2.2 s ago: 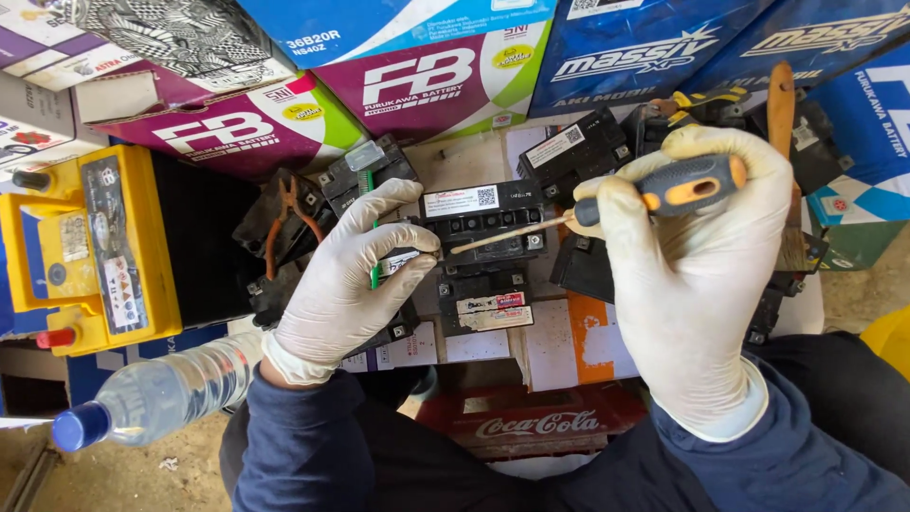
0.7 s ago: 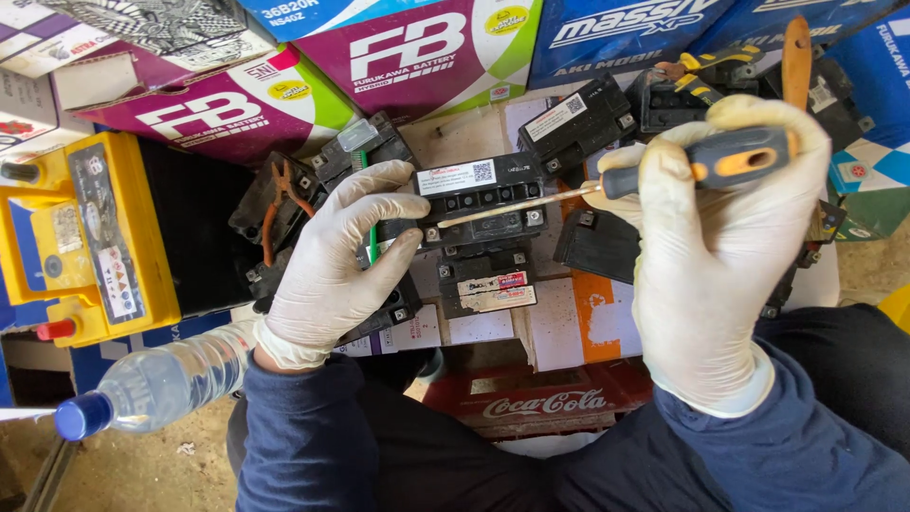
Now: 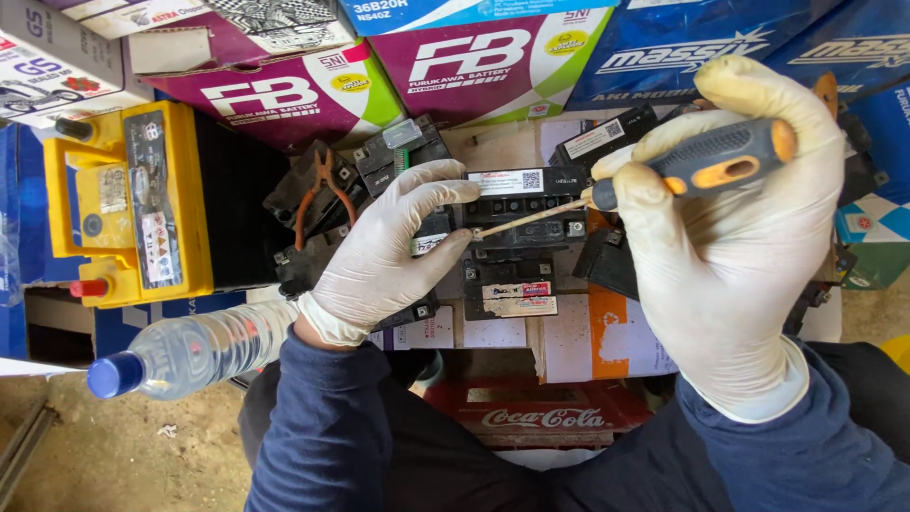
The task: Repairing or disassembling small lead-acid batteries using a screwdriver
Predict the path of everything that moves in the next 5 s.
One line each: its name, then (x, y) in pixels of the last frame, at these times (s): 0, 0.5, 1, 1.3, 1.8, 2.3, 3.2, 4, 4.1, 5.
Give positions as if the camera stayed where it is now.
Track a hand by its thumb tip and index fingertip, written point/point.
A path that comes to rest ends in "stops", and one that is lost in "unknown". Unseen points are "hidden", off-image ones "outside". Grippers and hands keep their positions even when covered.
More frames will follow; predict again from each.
black and orange screwdriver: (680, 168) (634, 158) (614, 154) (575, 154) (577, 147) (534, 178) (501, 224) (490, 235) (508, 221) (473, 239)
left hand: (467, 234)/(474, 192) (467, 233)/(471, 190) (463, 234)/(469, 189) (461, 233)/(470, 188) (462, 232)/(471, 186) (468, 243)/(468, 236) (467, 249)/(470, 237) (468, 246)/(474, 237) (468, 248)/(477, 236) (469, 247)/(473, 202)
right hand: (625, 164)/(720, 88) (574, 163)/(666, 53) (555, 160)/(628, 43) (516, 168)/(573, 34) (517, 163)/(576, 19) (498, 202)/(547, 65) (476, 252)/(479, 175) (476, 249)/(493, 180) (480, 234)/(522, 154) (482, 247)/(452, 176)

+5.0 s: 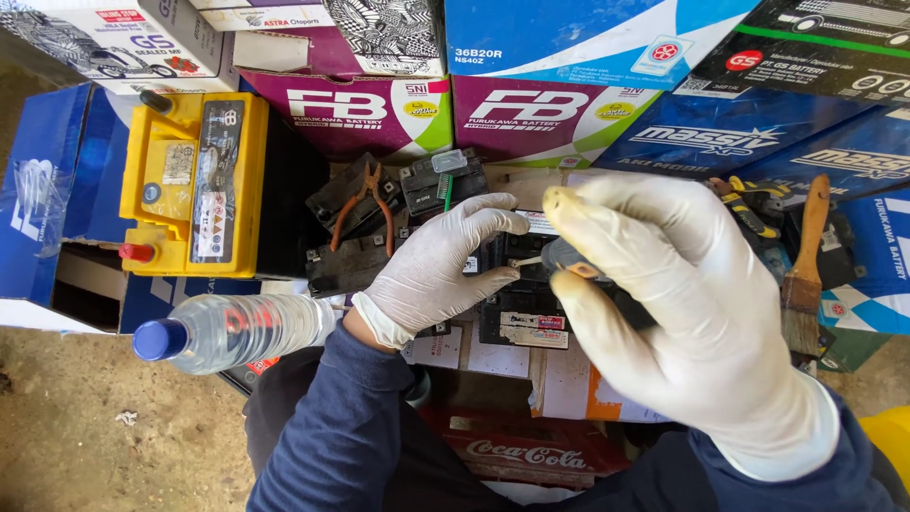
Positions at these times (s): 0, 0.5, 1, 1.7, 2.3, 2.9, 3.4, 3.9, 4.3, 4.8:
black and orange screwdriver: (567, 257) (577, 263) (578, 254) (580, 251) (575, 236) (584, 226) (578, 254) (581, 241) (590, 232) (572, 255)
left hand: (514, 270)/(528, 230) (516, 271)/(530, 224) (515, 269)/(528, 208) (516, 269)/(527, 208) (517, 272)/(529, 207) (518, 271)/(528, 215) (516, 271)/(527, 216) (516, 269)/(530, 220) stops
right hand: (567, 266)/(567, 203) (572, 281)/(569, 204) (552, 263)/(578, 211) (549, 257)/(572, 201) (573, 244)/(581, 176) (581, 239)/(586, 161) (547, 261)/(579, 201) (584, 247)/(579, 183) (591, 244)/(591, 165) (538, 277)/(571, 192)

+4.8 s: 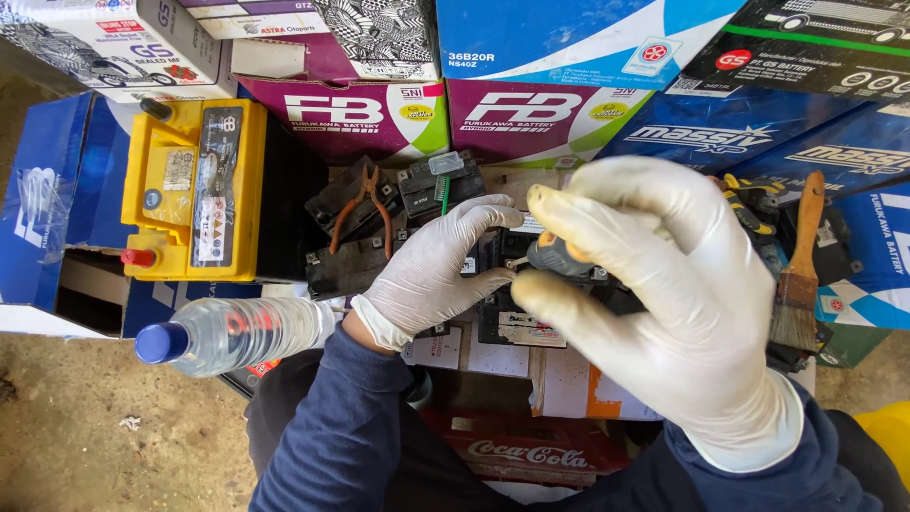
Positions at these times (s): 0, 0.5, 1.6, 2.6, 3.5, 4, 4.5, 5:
black and orange screwdriver: (559, 255) (567, 234) (576, 235) (575, 234) (566, 254) (566, 251) (558, 271) (574, 237)
left hand: (512, 272)/(523, 226) (511, 272)/(524, 225) (512, 273)/(523, 226) (506, 272)/(514, 268) stops
right hand: (527, 277)/(555, 192) (562, 252)/(570, 172) (577, 258)/(568, 171) (595, 245)/(584, 173) (544, 274)/(559, 191) (570, 271)/(553, 202) (525, 298)/(543, 216) (567, 259)/(569, 182)

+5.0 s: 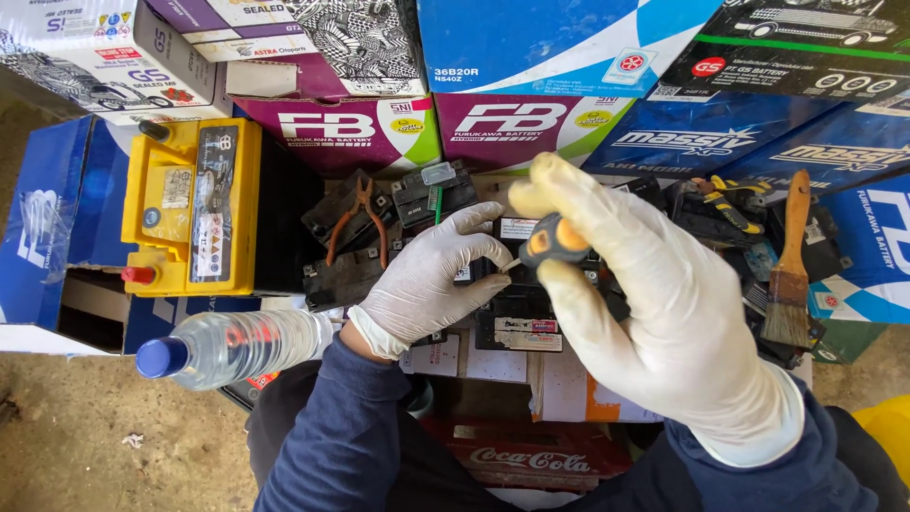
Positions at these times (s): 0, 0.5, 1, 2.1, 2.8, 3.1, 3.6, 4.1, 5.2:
black and orange screwdriver: (552, 242) (541, 266) (546, 257) (515, 307) (548, 262) (527, 293) (544, 272) (538, 282) (508, 294)
left hand: (505, 279)/(508, 274) (505, 280)/(507, 275) (508, 280)/(507, 274) (505, 279)/(510, 262) (503, 281)/(508, 270) (507, 281)/(519, 242) (502, 280)/(504, 271) stops
right hand: (548, 263)/(543, 190) (539, 273)/(523, 217) (527, 278)/(545, 196) (488, 314)/(508, 252) (532, 284)/(551, 213) (525, 309)/(505, 241) (521, 278)/(529, 221) (500, 283)/(528, 227) (488, 305)/(513, 278)

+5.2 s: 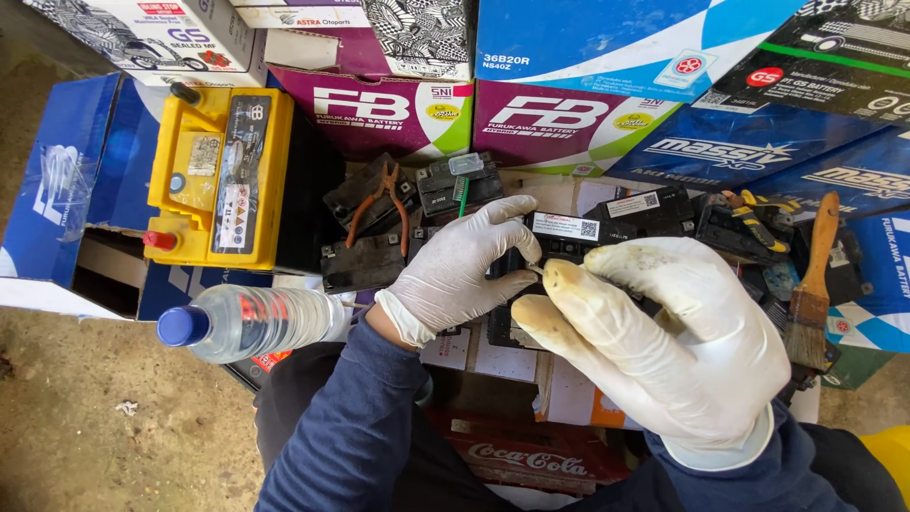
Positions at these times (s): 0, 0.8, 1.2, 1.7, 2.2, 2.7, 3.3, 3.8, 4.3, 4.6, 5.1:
black and orange screwdriver: (555, 290) (598, 267) (599, 272) (588, 279) (584, 282) (571, 281) (553, 279) (575, 274) (589, 255) (594, 278) (597, 264)
left hand: (524, 279)/(530, 265) (523, 278)/(527, 263) (525, 278)/(529, 265) (524, 278)/(529, 265) (523, 278)/(529, 265) (518, 283)/(529, 266) (535, 275)/(552, 234) (529, 280)/(534, 267) (536, 277)/(539, 269) (538, 278)/(554, 244) (537, 277)/(553, 251)
right hand: (527, 301)/(569, 274) (542, 277)/(613, 218) (545, 279)/(611, 229) (536, 293)/(602, 243) (531, 295)/(595, 245) (494, 315)/(513, 282) (556, 294)/(541, 243) (552, 282)/(567, 224) (571, 271)/(581, 205) (554, 282)/(584, 215) (595, 275)/(589, 205)

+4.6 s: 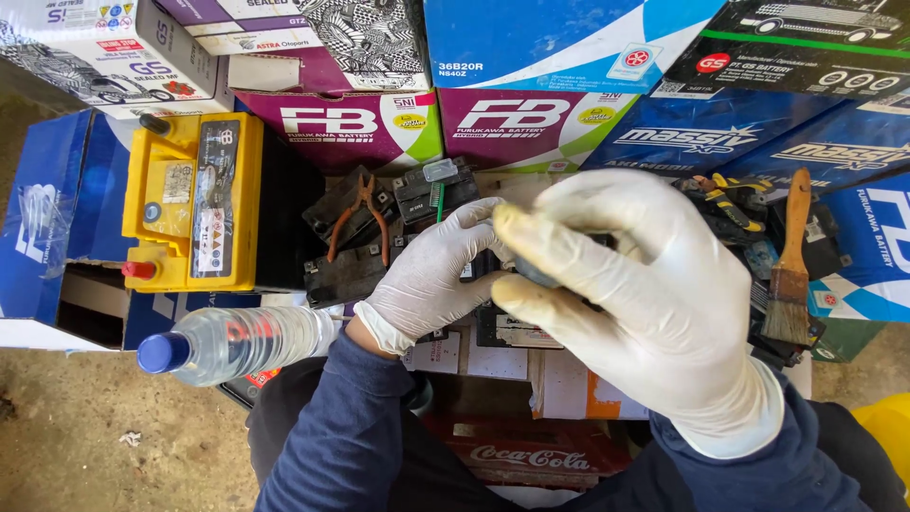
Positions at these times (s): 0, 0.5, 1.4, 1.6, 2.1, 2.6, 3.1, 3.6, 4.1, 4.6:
black and orange screwdriver: (535, 272) (537, 258) (536, 269) (536, 271) (542, 264) (546, 257) (542, 284) (548, 259) hidden hidden
left hand: (509, 275)/(521, 242) (507, 275)/(519, 248) (512, 273)/(509, 257) (509, 274)/(528, 226) (511, 275)/(526, 234) (507, 274)/(521, 255) (511, 272)/(521, 245) (517, 273)/(528, 243) (515, 274)/(520, 229) (508, 277)/(520, 252)
right hand: (502, 279)/(515, 212) (538, 269)/(521, 202) (499, 294)/(505, 235) (535, 287)/(513, 223) (510, 275)/(526, 215) (557, 260)/(526, 209) (512, 304)/(516, 228) (547, 272)/(518, 215) (501, 293)/(506, 237) (504, 300)/(513, 242)

